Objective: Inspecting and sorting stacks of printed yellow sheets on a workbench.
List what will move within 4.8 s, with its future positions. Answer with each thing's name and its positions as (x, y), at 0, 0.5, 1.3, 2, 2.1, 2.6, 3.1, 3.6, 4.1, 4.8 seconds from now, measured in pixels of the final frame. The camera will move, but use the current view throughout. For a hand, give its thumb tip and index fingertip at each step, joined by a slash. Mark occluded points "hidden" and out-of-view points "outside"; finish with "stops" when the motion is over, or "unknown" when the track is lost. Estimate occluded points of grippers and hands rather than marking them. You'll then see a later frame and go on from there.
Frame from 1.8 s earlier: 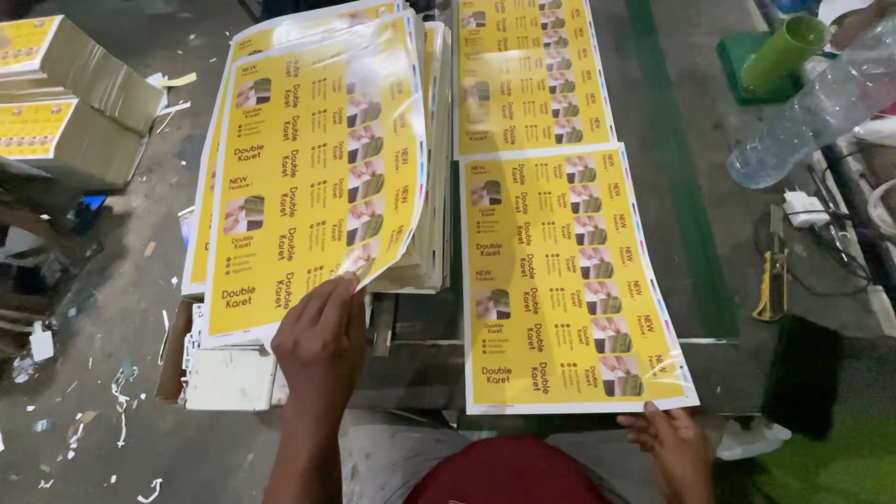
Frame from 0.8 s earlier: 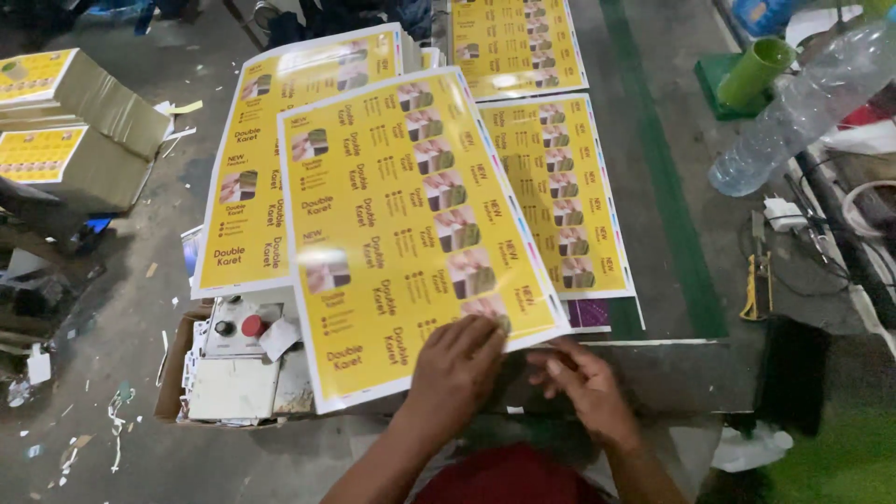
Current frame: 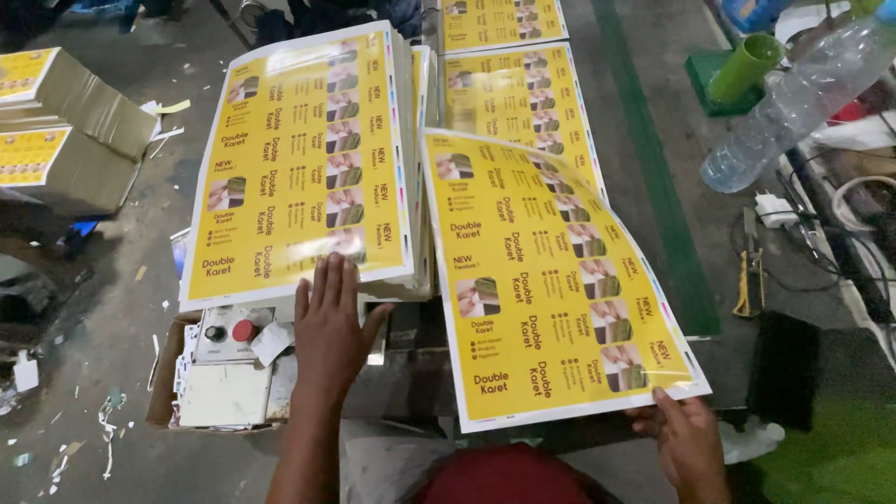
yellow printed sheet: (553, 280) (551, 278) (536, 141) stops
yellow printed sheet: (301, 161) (318, 180) (335, 221) (468, 252) (499, 270) (576, 292) (545, 280) (538, 230) (462, 22) (462, 22)
yellow printed sheet: hidden hidden hidden (281, 167) (281, 167) (281, 167) (312, 193) (317, 193) (327, 220) (532, 237)
left hand: (390, 305)/(344, 263) (358, 294)/(352, 280) (405, 332)/(405, 317) (452, 325)/(439, 292) (389, 290)/(373, 265) (361, 300)/(350, 278) (382, 293)/(377, 281) (371, 305)/(366, 295) (427, 339)/(426, 320) (414, 282)/(390, 252)
right hand: (661, 395)/(653, 385) (644, 409)/(633, 408) (613, 376)/(608, 360) (601, 362)/(591, 349) (628, 377)/(619, 364) (665, 412)/(657, 404) (642, 404)/(636, 397) (619, 336)/(613, 333) (589, 342)/(582, 326) (657, 350)/(649, 329)

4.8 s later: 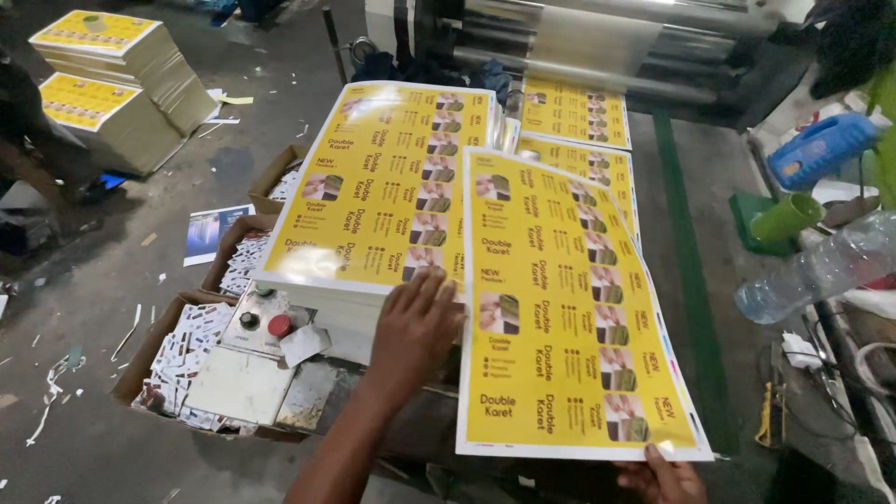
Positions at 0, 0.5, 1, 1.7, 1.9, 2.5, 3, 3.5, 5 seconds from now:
yellow printed sheet: (567, 308) (580, 360) (579, 329) (592, 166) stops
yellow printed sheet: (385, 182) (429, 185) (474, 211) (431, 236) (459, 264) (565, 319) (582, 359) (578, 316) (646, 139)
yellow printed sheet: hidden hidden hidden (328, 169) (328, 169) (328, 169) (426, 183) (441, 214) (617, 360)
left hand: (460, 319)/(448, 284) (409, 310)/(419, 282) (427, 316)/(426, 302) (480, 375)/(484, 357) (552, 413)/(544, 385) (441, 318)/(414, 266) (397, 292)/(399, 273) (412, 315)/(409, 302) (422, 319)/(404, 278)
right hand: (653, 452)/(648, 429) outside/(645, 490) (620, 466)/(615, 459) (598, 422)/(589, 406) (573, 416)/(565, 393) (666, 466)/(660, 448) outside (616, 452)/(609, 443) outside/(648, 489)

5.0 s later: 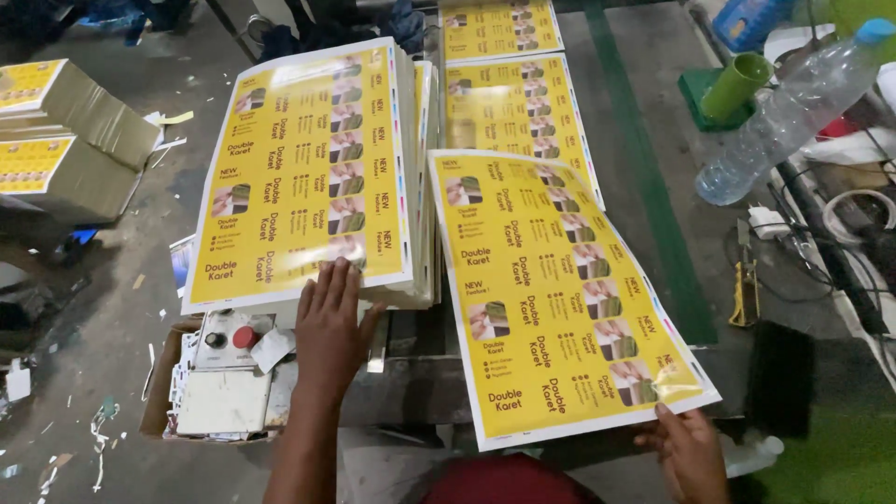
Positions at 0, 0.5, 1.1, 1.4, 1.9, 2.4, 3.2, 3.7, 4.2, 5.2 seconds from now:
yellow printed sheet: (557, 297) (540, 289) (493, 52) stops
yellow printed sheet: (305, 175) (308, 190) (314, 204) (372, 234) (462, 267) (547, 290) (529, 268) (488, 40) stops
yellow printed sheet: hidden hidden hidden (251, 184) (251, 184) (251, 184) (322, 205) (322, 215) (411, 256) (572, 304)
yellow printed sheet: hidden hidden hidden hidden hidden hidden hidden hidden (282, 142) (313, 188)
left hand: (380, 304)/(350, 270) (346, 291)/(344, 277) (368, 309)/(363, 294) (469, 346)/(465, 326) (429, 329)/(414, 293) (367, 307)/(354, 283) (382, 318)/(377, 300) (389, 334)/(387, 314) (522, 384)/(513, 354) (351, 296)/(347, 285)
right hand: (664, 411)/(655, 398) (634, 414)/(627, 405) (614, 369)/(617, 352) (562, 373)/(558, 348) (601, 370)/(593, 357) (663, 415)/(657, 409) (619, 384)/(616, 377) (611, 372)/(612, 356) (546, 367)/(536, 352) (674, 436)/(668, 429)

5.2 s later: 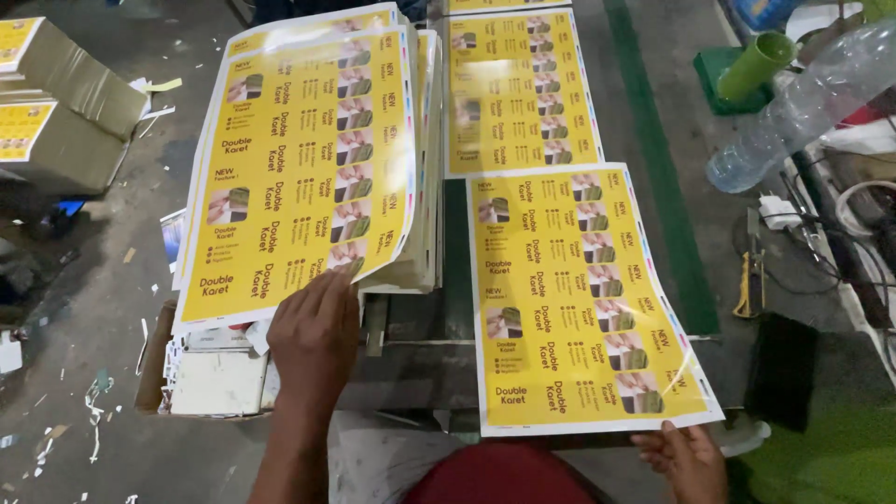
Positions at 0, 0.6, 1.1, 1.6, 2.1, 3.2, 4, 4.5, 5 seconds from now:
yellow printed sheet: (577, 297) (528, 249) (486, 10) (486, 10) (486, 10) (486, 10) (486, 10) (486, 10) hidden
yellow printed sheet: (305, 171) (299, 180) (303, 191) (421, 242) (552, 274) (514, 85) stops
yellow printed sheet: hidden hidden hidden (251, 154) (251, 154) (293, 193) (464, 267) (570, 275) (537, 284)
yellow printed sheet: hidden hidden hidden hidden hidden hidden (281, 149) (281, 149) (306, 177)
left hand: (347, 287)/(343, 276) (356, 297)/(350, 286) (365, 314)/(366, 293) (520, 373)/(516, 336) (386, 293)/(345, 247) (358, 310)/(353, 285) (448, 318)/(438, 283) (362, 290)/(350, 265) (356, 297)/(353, 283)
right hand: (670, 427)/(664, 419) (606, 353)/(604, 342) (601, 343)/(601, 326) (546, 348)/(534, 333) (655, 392)/(649, 378) (611, 355)/(621, 338) (619, 354)/(605, 347) (669, 400)/(664, 401) (632, 411)/(624, 413)

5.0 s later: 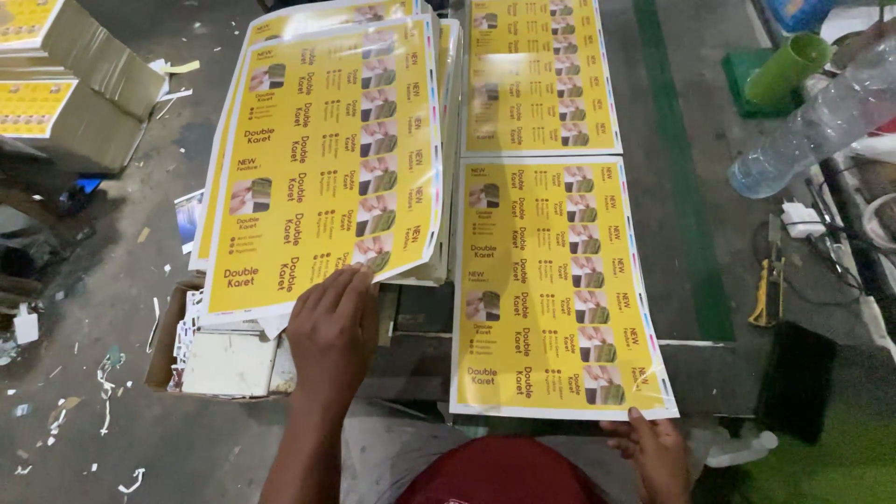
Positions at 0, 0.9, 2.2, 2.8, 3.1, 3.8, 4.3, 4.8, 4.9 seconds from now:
yellow printed sheet: (553, 283) (543, 10) (543, 10) (543, 10) (543, 10) (543, 10) (543, 10) hidden hidden
yellow printed sheet: (325, 165) (377, 215) (570, 290) (545, 239) (543, 81) stops
yellow printed sheet: hidden (235, 138) (321, 146) (321, 166) (324, 175) (472, 258) (575, 290) (562, 284) (558, 278)
yellow printed sheet: hidden hidden hidden hidden hidden (300, 134) (300, 134) (331, 165) (333, 172)
left hand: (369, 288)/(366, 273) (450, 337)/(453, 318) (373, 275)/(366, 262) (370, 280)/(367, 272) (373, 295)/(371, 284) (472, 336)/(470, 303) (376, 282)/(358, 246) (372, 291)/(371, 270) (374, 293)/(372, 272)
right hand: (638, 414)/(630, 415) (588, 367)/(585, 346) (653, 418)/(645, 412) (615, 353)/(610, 346) (621, 365)/(624, 349) (605, 362)/(595, 351) (668, 416)/(664, 414) (640, 415)/(633, 412) (635, 410)/(628, 408)

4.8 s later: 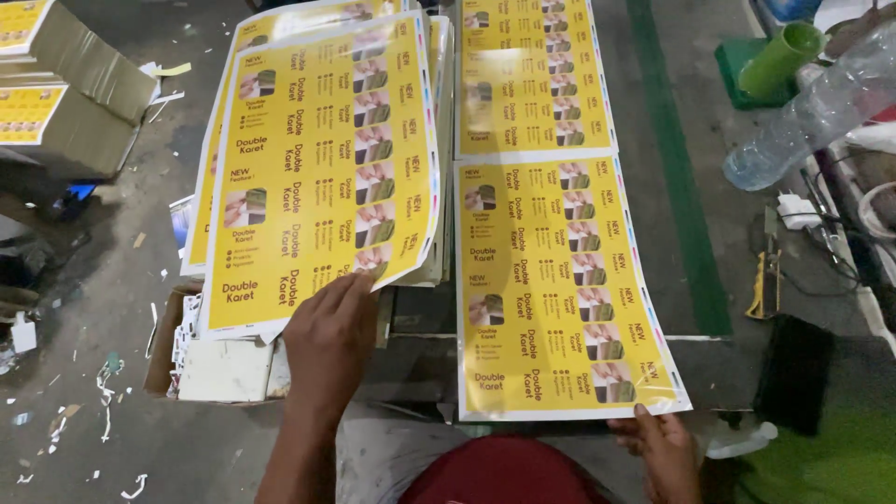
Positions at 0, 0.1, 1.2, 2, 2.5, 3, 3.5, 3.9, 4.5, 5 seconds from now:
yellow printed sheet: (560, 283) (556, 277) (551, 65) (551, 65) (551, 65) (551, 65) (551, 65) (551, 65) hidden hidden
yellow printed sheet: (319, 171) (321, 178) (456, 258) (586, 280) (559, 277) (586, 222) stops
yellow printed sheet: hidden hidden (290, 149) (290, 149) (337, 178) (327, 183) (442, 244) (498, 262) (576, 282) (553, 265)
yellow printed sheet: hidden hidden hidden hidden hidden hidden (276, 144) (276, 144) (312, 151) (337, 180)
left hand: (368, 294)/(367, 273) (370, 296)/(368, 276) (536, 378)/(533, 339) (354, 282)/(348, 260) (374, 295)/(373, 277) (367, 301)/(364, 278) (527, 372)/(523, 335) (406, 288)/(404, 265) (343, 277)/(342, 254) (379, 297)/(375, 272)
right hand: (642, 411)/(635, 407) (637, 406)/(630, 403) (548, 355)/(537, 338) (662, 413)/(654, 402) (622, 411)/(616, 403) (619, 351)/(615, 335) (541, 372)/(534, 340) (619, 376)/(608, 365) (656, 411)/(649, 410) (618, 394)/(610, 394)

